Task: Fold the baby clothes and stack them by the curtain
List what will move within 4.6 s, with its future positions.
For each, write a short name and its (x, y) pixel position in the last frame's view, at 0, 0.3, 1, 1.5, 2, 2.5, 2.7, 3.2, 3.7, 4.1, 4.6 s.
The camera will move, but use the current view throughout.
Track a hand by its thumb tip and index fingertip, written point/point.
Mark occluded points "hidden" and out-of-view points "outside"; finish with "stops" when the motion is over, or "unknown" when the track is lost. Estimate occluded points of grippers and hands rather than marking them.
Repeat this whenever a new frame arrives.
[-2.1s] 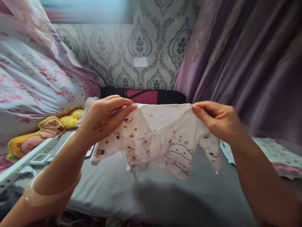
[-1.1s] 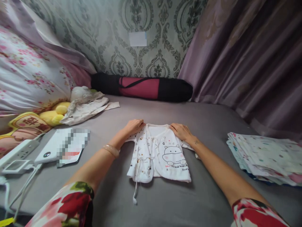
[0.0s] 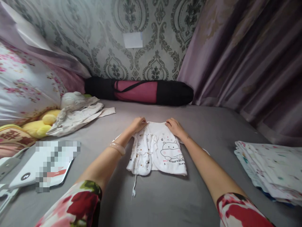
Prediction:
left hand: (147, 123)/(146, 123) (146, 122)/(145, 123) (169, 144)/(168, 140) (162, 151)/(167, 143) (161, 150)/(167, 143) (161, 151)/(167, 142) (161, 151)/(167, 142) (160, 152)/(167, 143) (156, 146)/(163, 139) (119, 140)/(115, 137) (119, 146)/(116, 143)
right hand: (166, 123)/(165, 123) (166, 122)/(166, 123) (193, 146)/(194, 140) (207, 144)/(200, 138) (209, 141)/(207, 138) (207, 136)/(205, 136) (207, 138)/(206, 138) (191, 136)/(189, 129) (180, 138)/(179, 131) (179, 132)/(177, 130) (140, 128)/(135, 123)

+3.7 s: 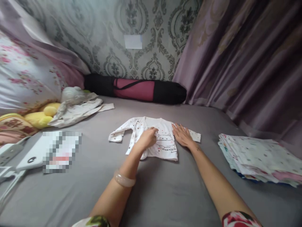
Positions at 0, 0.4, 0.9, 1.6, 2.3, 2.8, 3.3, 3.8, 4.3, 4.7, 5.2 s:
left hand: (152, 136)/(158, 131) (118, 131)/(115, 129) (118, 137)/(115, 134) (107, 122)/(112, 118) (103, 128)/(105, 122) (102, 125)/(105, 121) (118, 127)/(121, 123) (117, 127)/(120, 123) (140, 140)/(144, 140) (147, 150)/(146, 148) (148, 143)/(151, 144)
right hand: (174, 131)/(172, 125) (172, 126)/(171, 124) (137, 122)/(133, 117) (131, 123)/(134, 118) (129, 124)/(131, 118) (115, 128)/(115, 122) (134, 126)/(138, 120) (149, 130)/(148, 132) (153, 148)/(150, 147) (155, 137)/(153, 138) (152, 136)/(151, 137)

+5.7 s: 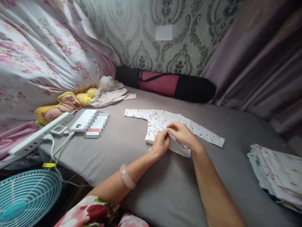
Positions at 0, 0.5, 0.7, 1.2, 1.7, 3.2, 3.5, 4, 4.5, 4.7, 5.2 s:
left hand: (168, 137)/(173, 137) (173, 158)/(175, 158) (160, 148)/(162, 150) (146, 140)/(148, 142) (158, 121)/(160, 123) (163, 117)/(168, 119) (165, 117)/(169, 113) (168, 144)/(168, 142) (162, 144)/(167, 146) (162, 145)/(167, 147) (162, 144)/(163, 147)
right hand: (168, 129)/(166, 129) (166, 133)/(163, 133) (165, 137)/(162, 139) (165, 138)/(163, 139) (161, 140)/(162, 139) (166, 138)/(163, 139) (168, 138)/(165, 138) (173, 130)/(171, 130) (169, 135)/(166, 136) (168, 138)/(166, 140) (168, 143)/(168, 148)

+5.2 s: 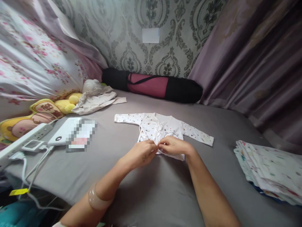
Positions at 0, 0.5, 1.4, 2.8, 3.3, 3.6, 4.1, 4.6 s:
left hand: (155, 150)/(156, 152) (140, 143)/(137, 146) (135, 145)/(134, 148) (150, 153)/(156, 155) (152, 152)/(158, 148) (155, 151)/(157, 149) (153, 147)/(158, 148) (150, 147)/(156, 148)
right hand: (161, 148)/(162, 153) (158, 117)/(158, 121) (157, 116)/(155, 115) (156, 143)/(154, 142) (165, 145)/(160, 145) (184, 141)/(184, 146) (181, 157)/(180, 153) (185, 163)/(180, 161)

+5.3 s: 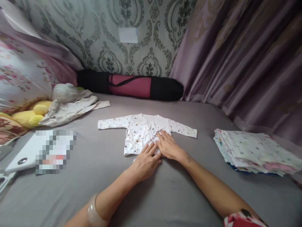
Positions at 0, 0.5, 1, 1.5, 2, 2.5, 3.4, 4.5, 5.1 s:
left hand: (159, 162)/(163, 153) (159, 161)/(164, 153) (159, 161)/(163, 152) (160, 161)/(162, 151) (155, 156)/(156, 144) (154, 156)/(155, 146) (127, 141)/(126, 139) (123, 153)/(123, 158) (123, 152)/(125, 155)
right hand: (156, 142)/(157, 133) (154, 122)/(153, 122) (151, 123)/(149, 122) (152, 121)/(149, 120) (152, 127)/(156, 120) (151, 127)/(153, 120) (157, 173)/(153, 162) (133, 139)/(131, 140) (127, 123)/(133, 117)

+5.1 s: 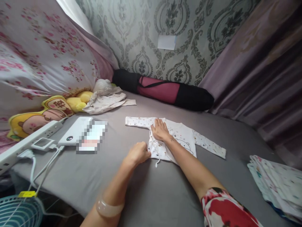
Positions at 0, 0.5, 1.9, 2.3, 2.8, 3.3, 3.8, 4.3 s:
left hand: (147, 153)/(148, 157) (147, 154)/(147, 158) (152, 153)/(145, 160) (153, 153)/(145, 159) (152, 144)/(145, 152) (153, 141)/(149, 148) (169, 138)/(167, 140) (190, 141)/(192, 134)
right hand: (151, 125)/(156, 120) (154, 117)/(157, 114) (164, 171)/(161, 161) (163, 151)/(166, 140) (182, 168)/(172, 164) (223, 146)/(220, 145) (220, 149)/(218, 149) (220, 133)/(219, 133)

